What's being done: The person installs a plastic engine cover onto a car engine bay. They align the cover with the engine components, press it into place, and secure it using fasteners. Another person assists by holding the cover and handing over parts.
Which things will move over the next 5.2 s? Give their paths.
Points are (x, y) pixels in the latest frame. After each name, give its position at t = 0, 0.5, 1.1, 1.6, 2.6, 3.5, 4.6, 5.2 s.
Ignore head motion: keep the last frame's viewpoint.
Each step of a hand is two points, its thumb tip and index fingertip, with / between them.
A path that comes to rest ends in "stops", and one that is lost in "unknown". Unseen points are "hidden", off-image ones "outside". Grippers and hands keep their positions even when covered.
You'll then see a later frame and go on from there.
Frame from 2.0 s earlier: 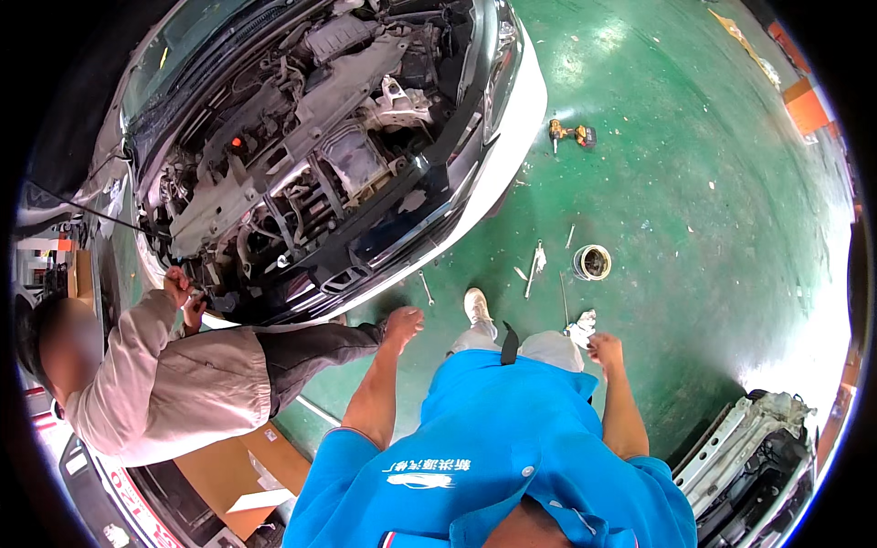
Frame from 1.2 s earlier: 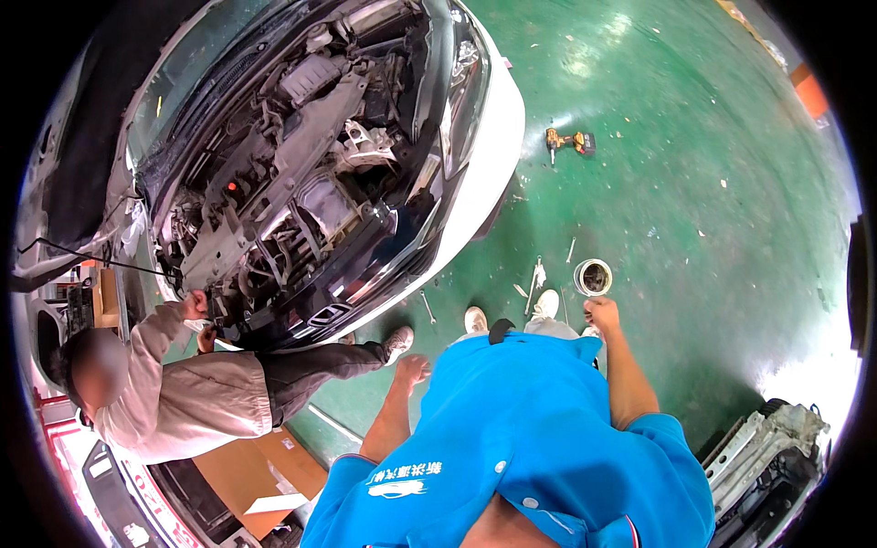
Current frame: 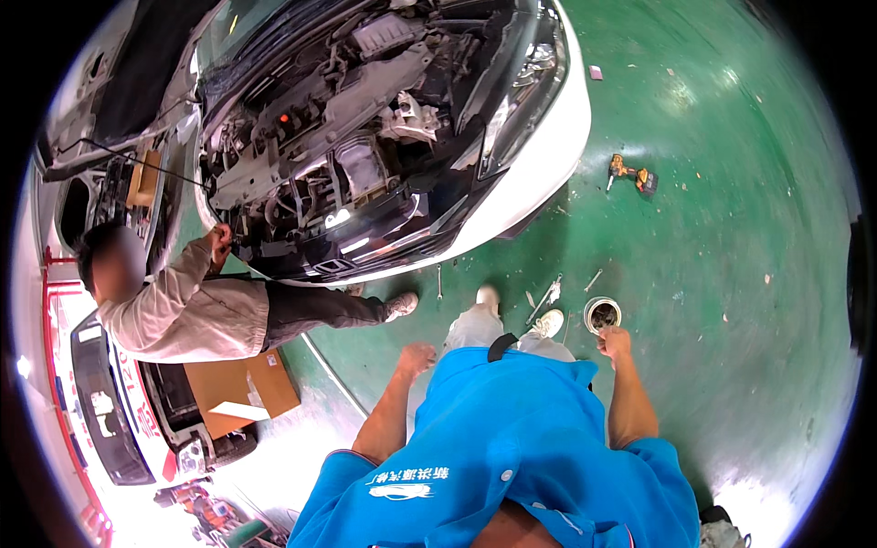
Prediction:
left hand: (433, 349)/(435, 352) (437, 333)/(440, 332) (442, 313)/(446, 312) (444, 305)/(446, 309) (444, 311)/(446, 314) (418, 287)/(419, 289) (437, 312)/(439, 311) (456, 323)/(453, 329)
right hand: (599, 330)/(599, 334) (600, 315)/(598, 318) (602, 315)/(601, 317) (604, 315)/(603, 318) (600, 314)/(601, 318) (577, 351)/(580, 350) (589, 349)/(593, 349) (614, 338)/(613, 341)

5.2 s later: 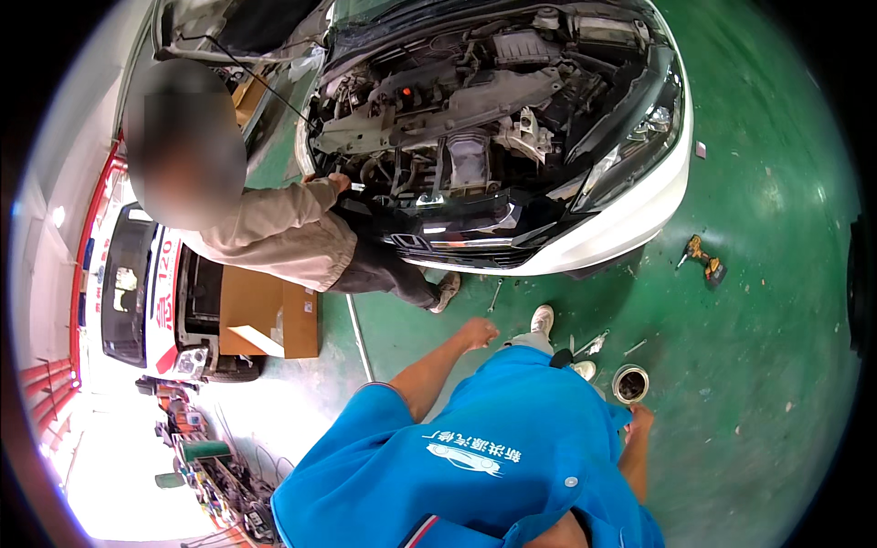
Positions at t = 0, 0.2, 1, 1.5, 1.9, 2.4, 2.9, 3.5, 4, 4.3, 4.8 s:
gray plastic engine cover panel: (433, 122) (433, 122) (433, 122) (433, 122) (433, 122) (432, 134) (429, 184) (425, 202) (434, 190) (443, 183) (452, 165)
left hand: (497, 334)/(492, 338) (488, 345)/(486, 344) (470, 352)/(476, 341) (425, 208)/(426, 206) (421, 157)/(425, 160) (406, 144)/(410, 146) (394, 203)/(398, 206) (391, 228)/(395, 230) (395, 205)/(403, 207) (405, 204)/(397, 211) (412, 194)/(398, 200)
right hand: (631, 403)/(630, 406) (635, 393)/(632, 394) (634, 383)/(632, 388) (617, 247)/(620, 247) (554, 184)/(557, 179) (543, 169)/(543, 164) (469, 110)/(464, 98) (460, 176)/(461, 161) (463, 170)/(468, 156) (472, 165)/(477, 153) (484, 152)/(487, 141)

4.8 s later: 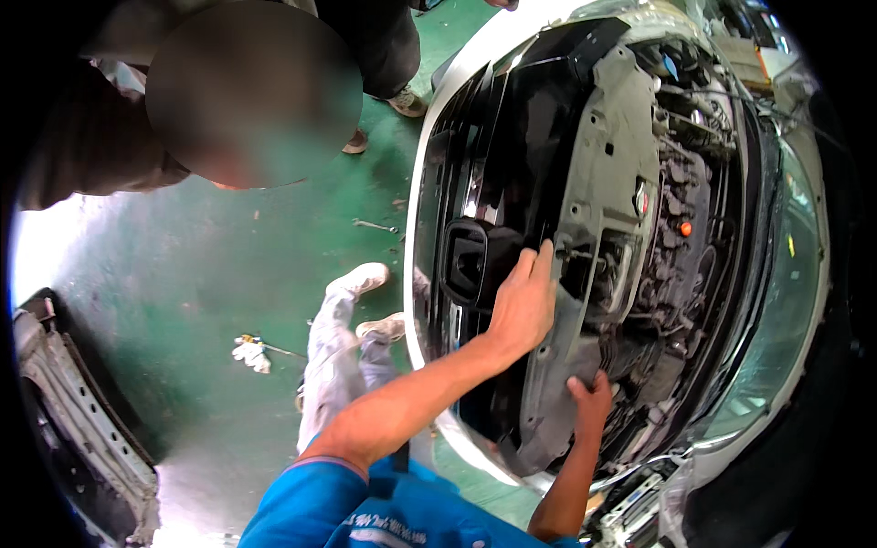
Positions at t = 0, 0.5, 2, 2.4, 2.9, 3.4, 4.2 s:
gray plastic engine cover panel: (570, 312) (605, 298) (620, 270) (611, 268) (601, 269) (575, 303) (571, 305)
left hand: (550, 285)/(544, 244) (559, 299)/(557, 256) (571, 253)/(575, 207) (572, 244)/(575, 206) (566, 247)/(572, 210) (533, 338)/(545, 311) (519, 338)/(541, 316)
right hand: (570, 380)/(582, 367) (580, 392)/(594, 380) (689, 166)/(684, 165) (685, 166)/(680, 165) (674, 154)/(671, 154) (667, 151)/(665, 151) (662, 148)/(661, 143)

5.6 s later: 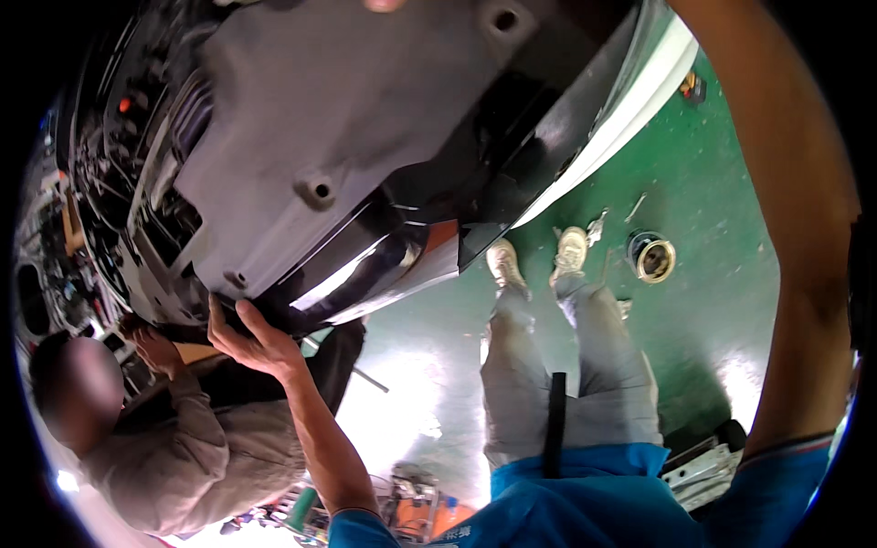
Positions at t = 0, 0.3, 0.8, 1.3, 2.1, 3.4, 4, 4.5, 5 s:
gray plastic engine cover panel: (222, 247) (223, 227) (221, 223) (223, 219) (225, 220) (215, 215) (224, 213) (257, 225) (271, 214)
left hand: (238, 301)/(211, 296) (233, 303)/(207, 297) (239, 305)/(212, 298) (242, 301)/(215, 294) (236, 265)/(195, 255) (356, 27)/(325, 6) (283, 248)/(255, 212) (365, 295)/(321, 260) (302, 316)/(307, 331)
right hand: (418, 26)/outside (415, 11)/outside (407, 14)/outside (422, 40)/outside (565, 28)/outside (498, 208)/(556, 196) (537, 204)/(573, 199) (507, 185)/(516, 129) (297, 122)/(258, 88)

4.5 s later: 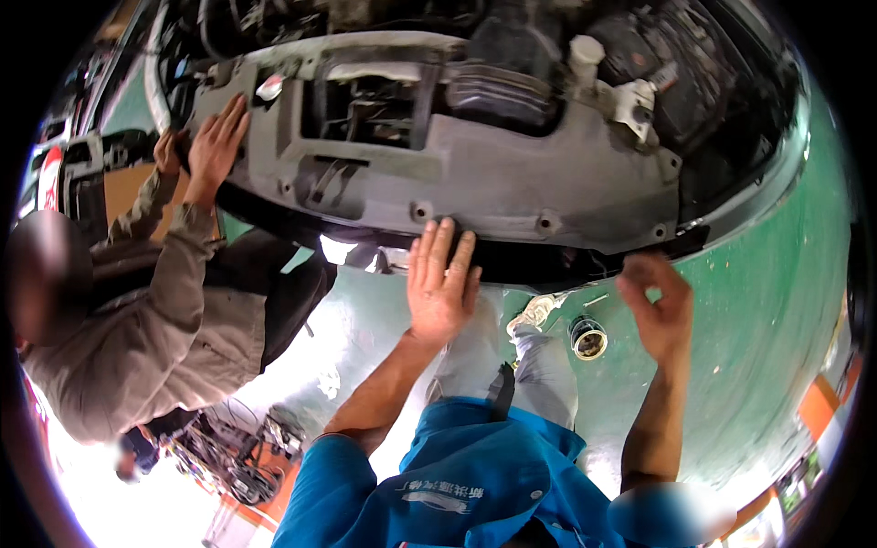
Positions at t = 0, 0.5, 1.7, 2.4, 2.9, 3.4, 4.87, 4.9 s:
gray plastic engine cover panel: (418, 170) (434, 171) (444, 160) (434, 172) (432, 169) (428, 171) (438, 178) (436, 176)
left hand: (471, 271)/(470, 236) (400, 254)/(362, 260) (450, 218)/(395, 266) (429, 209)/(355, 235) (426, 209)/(374, 186) (422, 212)/(370, 187) (442, 224)/(390, 195) (442, 224)/(390, 195)
right hand: (618, 284)/(629, 264) (541, 164)/(542, 125) (518, 163)/(518, 119) (517, 166)/(513, 121) (513, 170)/(510, 127) (626, 190)/(637, 153) (329, 87)/(319, 69) (325, 88)/(315, 67)

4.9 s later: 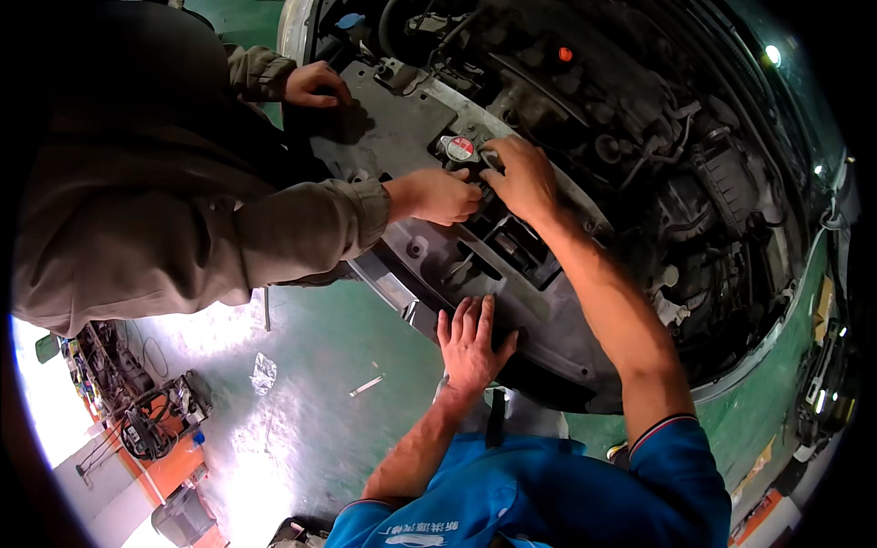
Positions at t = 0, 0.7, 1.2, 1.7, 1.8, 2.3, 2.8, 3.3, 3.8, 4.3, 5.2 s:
gray plastic engine cover panel: (532, 304) (531, 303) (525, 299) (526, 293) (528, 293) (527, 296) (524, 297) (529, 300) (531, 300) (528, 301) (520, 290)
left hand: (512, 336)/(489, 297) (513, 331)/(488, 293) (512, 326)/(487, 286) (469, 342)/(479, 294) (463, 341)/(480, 296) (473, 346)/(499, 315) (496, 363)/(524, 334) (544, 385)/(566, 369) (553, 377)/(572, 366) (581, 322)/(599, 295) (566, 390)/(579, 378)
right hand: (485, 171)/(490, 147) (576, 257)/(580, 233) (637, 354)/(648, 340) (627, 366)/(651, 349) (629, 363)/(657, 347) (629, 360)/(657, 338) (621, 360)/(651, 339) (643, 370)/(663, 351) (641, 373)/(655, 357) (639, 372)/(652, 360) (640, 375)/(652, 366)

